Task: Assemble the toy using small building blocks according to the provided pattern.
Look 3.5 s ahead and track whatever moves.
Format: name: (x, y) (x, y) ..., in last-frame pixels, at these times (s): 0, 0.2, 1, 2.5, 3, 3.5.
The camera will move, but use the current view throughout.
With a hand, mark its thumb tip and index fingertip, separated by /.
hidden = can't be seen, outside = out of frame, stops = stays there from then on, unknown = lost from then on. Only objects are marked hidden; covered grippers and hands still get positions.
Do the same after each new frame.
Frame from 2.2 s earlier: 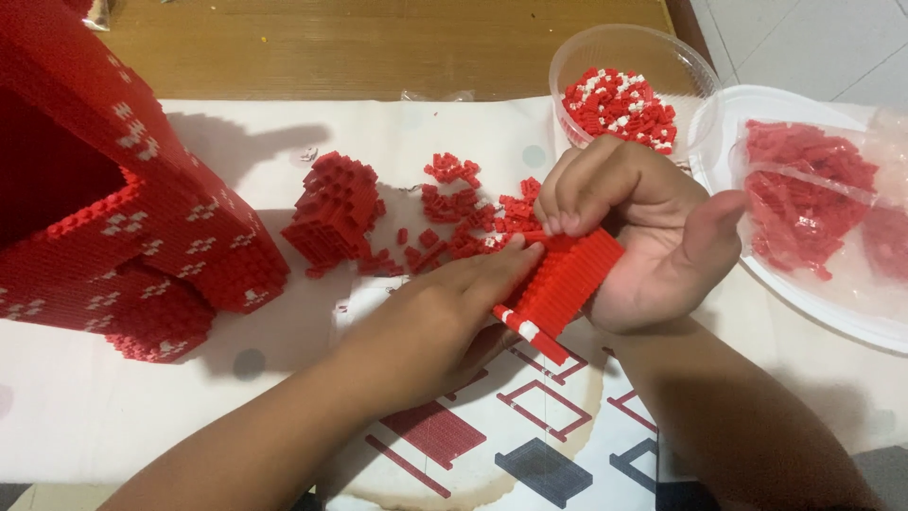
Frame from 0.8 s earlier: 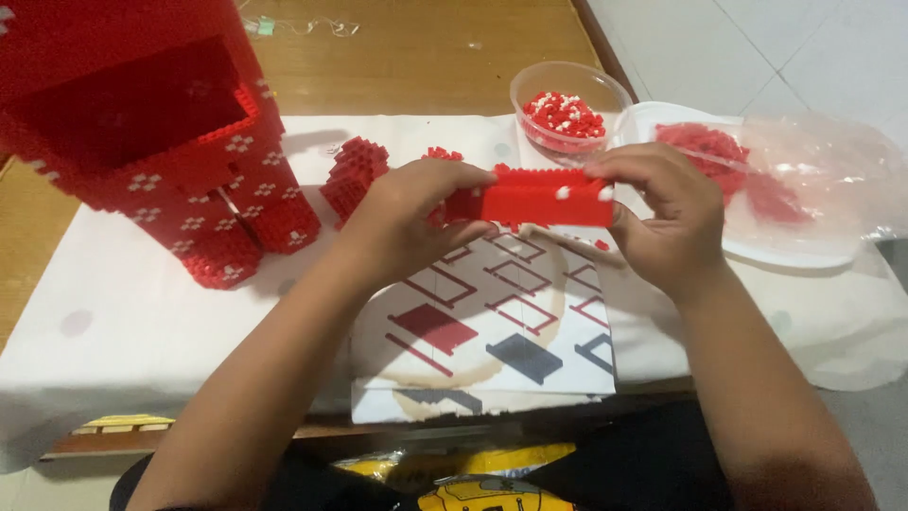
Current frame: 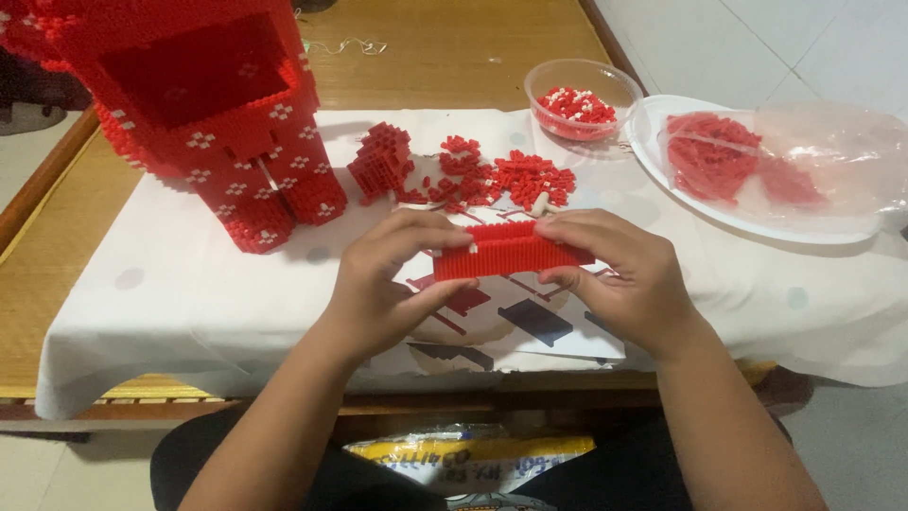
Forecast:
red building-block drawer with white accents: (511, 253) (477, 245) (216, 107) (204, 87) stops
left hand: (470, 286)/(464, 238) (466, 295)/(448, 261) (151, 137)/(180, 115) (224, 103)/(236, 98) (270, 156)/(254, 112) (208, 108)/(218, 90)
right hand: (541, 279)/(545, 230) (511, 283)/(511, 244) (531, 294)/(523, 275) (529, 287)/(524, 289) stops

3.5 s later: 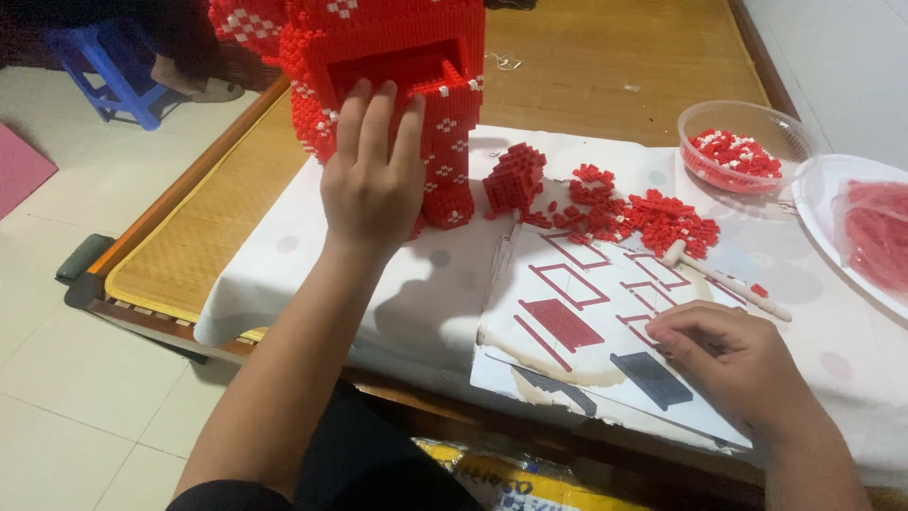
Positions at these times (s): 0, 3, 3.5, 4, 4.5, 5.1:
left hand: (400, 116)/(414, 102) outside/(611, 482) (674, 488)/(681, 490) (650, 475)/(642, 485) (670, 487)/(654, 494) (691, 477)/(677, 491)
right hand: (658, 337)/(650, 334) outside outside outside outside outside

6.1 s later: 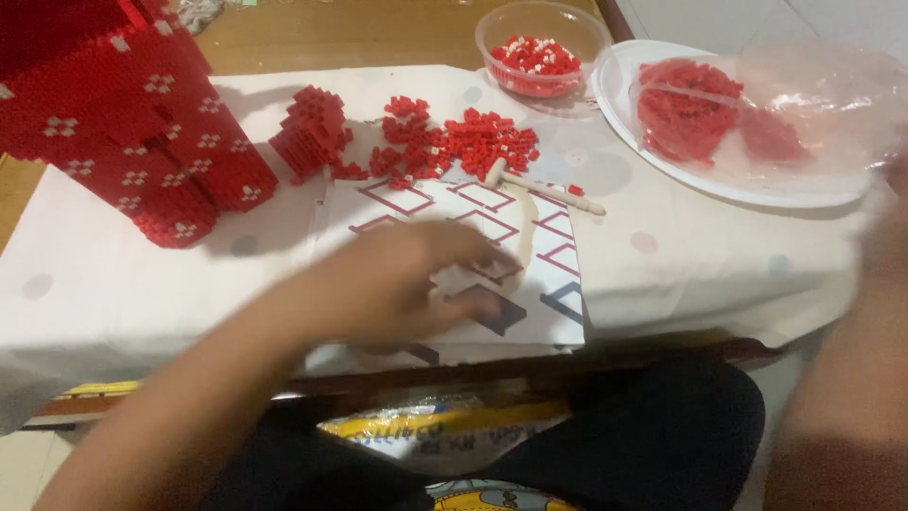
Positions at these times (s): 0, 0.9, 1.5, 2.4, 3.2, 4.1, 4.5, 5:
red building-block drawer with white accents: hidden hidden hidden hidden hidden (57, 44) (38, 34) (49, 43)
left hand: (489, 317)/(509, 282) (421, 200)/(426, 193) (427, 232)/(438, 186) (400, 121)/(404, 115) (374, 125)/(332, 65) (330, 61)/(285, 9) (70, 77)/(57, 35) (110, 75)/(72, 25)

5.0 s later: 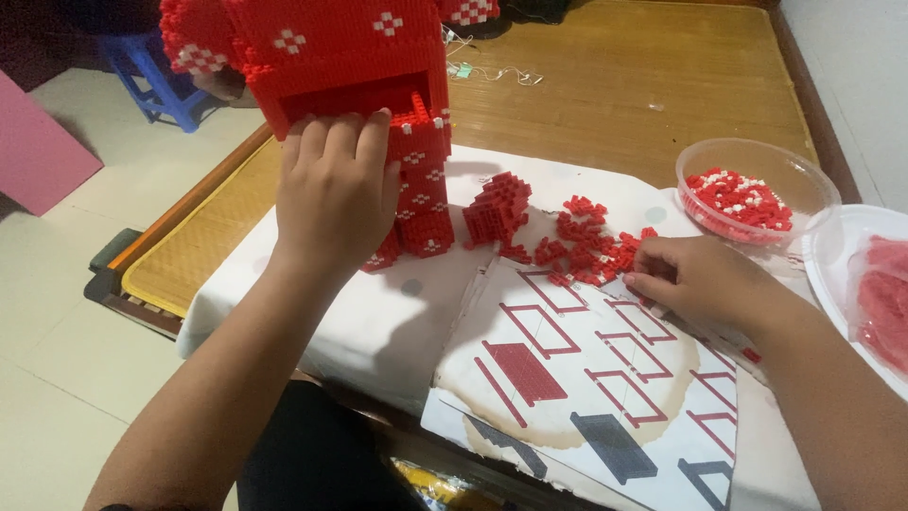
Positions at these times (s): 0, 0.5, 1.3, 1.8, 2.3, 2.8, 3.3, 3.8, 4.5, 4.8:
red building-block drawer with white accents: (362, 125) (365, 119) (364, 130) (364, 129) (365, 129) (365, 126) (365, 128) (366, 124) (418, 186) (592, 234)
left hand: (385, 150)/(380, 116) (385, 133)/(391, 111) (433, 198)/(427, 152) (438, 202)/(432, 153) (436, 215)/(435, 182) (384, 152)/(399, 129) (408, 187)/(405, 138) (398, 147)/(394, 111) (445, 228)/(443, 200) (591, 250)/(611, 251)
right hand: (629, 279)/(645, 294) (629, 279)/(644, 293) (629, 278)/(644, 293) (629, 280)/(645, 292) (632, 280)/(647, 291) (630, 279)/(646, 293) (630, 280)/(647, 293) (632, 279)/(647, 293) (631, 278)/(649, 292) (643, 272)/(663, 277)

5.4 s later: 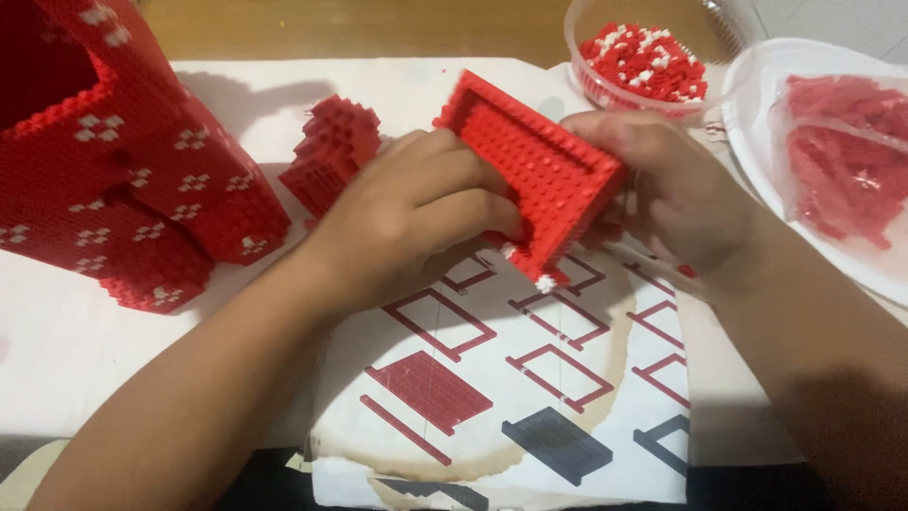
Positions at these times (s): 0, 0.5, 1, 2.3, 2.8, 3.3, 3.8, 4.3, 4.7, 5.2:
red building-block drawer with white accents: (522, 177) (546, 176) (534, 163) (389, 168) (378, 153) (368, 150) (363, 151) (384, 170) (400, 185) (470, 234)
small red brick: hidden hidden hidden hidden hidden hidden (553, 238) (550, 236) (510, 254) (570, 151)
left hand: (516, 222)/(511, 224) (508, 200)/(525, 198) (456, 157)/(464, 117) (314, 98)/(411, 97) (282, 75)/(397, 68) (280, 67)/(378, 59) (285, 65)/(371, 61) (329, 72)/(396, 80) (337, 92)/(422, 96) (477, 198)/(492, 175)
right hand: (595, 129)/(554, 194) (583, 137)/(537, 142) (577, 126)/(571, 135) (613, 103)/(589, 135) (618, 75)/(623, 137) (570, 178)/(555, 174) (573, 238)/(569, 239) (564, 237)/(564, 243) (531, 259)/(524, 262) (570, 167)/(578, 138)

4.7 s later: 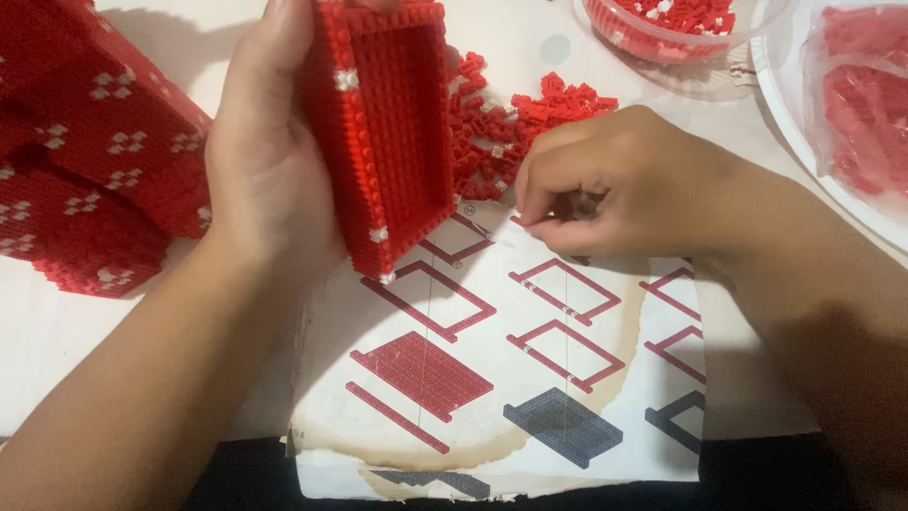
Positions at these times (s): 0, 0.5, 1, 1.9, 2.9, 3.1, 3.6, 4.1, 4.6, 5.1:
red building-block drawer with white accents: (386, 135) (482, 199) (507, 208) (509, 213) (321, 82) (309, 82) (340, 102) (366, 128) (358, 118) (484, 133)
small red brick: (518, 219) (610, 83) (578, 150) (580, 166) hidden hidden hidden hidden hidden hidden
small red brick: hidden hidden hidden hidden hidden hidden (539, 164) (539, 154) (510, 209) (523, 220)
left hand: outside/(410, 12) (492, 149)/(510, 117) (531, 196)/(531, 142) (545, 207)/(543, 156) outside outside outside outside outside (382, 197)/(495, 44)
right hand: (542, 224)/(535, 228) (612, 106)/(621, 66) (576, 176)/(604, 135) (563, 204)/(598, 167) (556, 140)/(561, 145) (562, 177)/(562, 171) (562, 165)/(559, 164) (557, 158)/(555, 160) (525, 210)/(513, 207) (528, 223)/(531, 187)

